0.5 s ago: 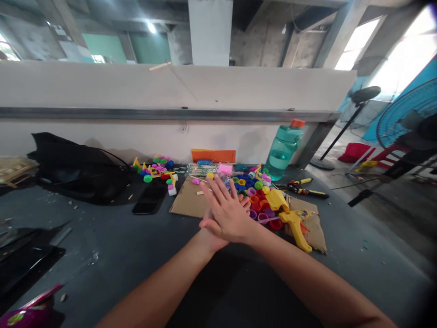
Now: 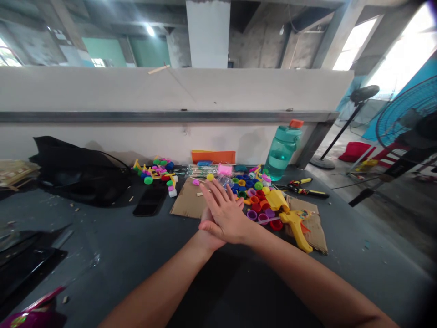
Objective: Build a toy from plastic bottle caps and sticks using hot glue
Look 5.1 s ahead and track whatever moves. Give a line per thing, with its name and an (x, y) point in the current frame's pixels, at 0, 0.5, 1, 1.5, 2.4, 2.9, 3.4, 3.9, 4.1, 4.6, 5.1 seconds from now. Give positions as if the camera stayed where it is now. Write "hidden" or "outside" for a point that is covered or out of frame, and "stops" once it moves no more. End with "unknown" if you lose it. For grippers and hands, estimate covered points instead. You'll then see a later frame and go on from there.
small pink clay ball: hidden hidden (209, 207) (218, 200) stops

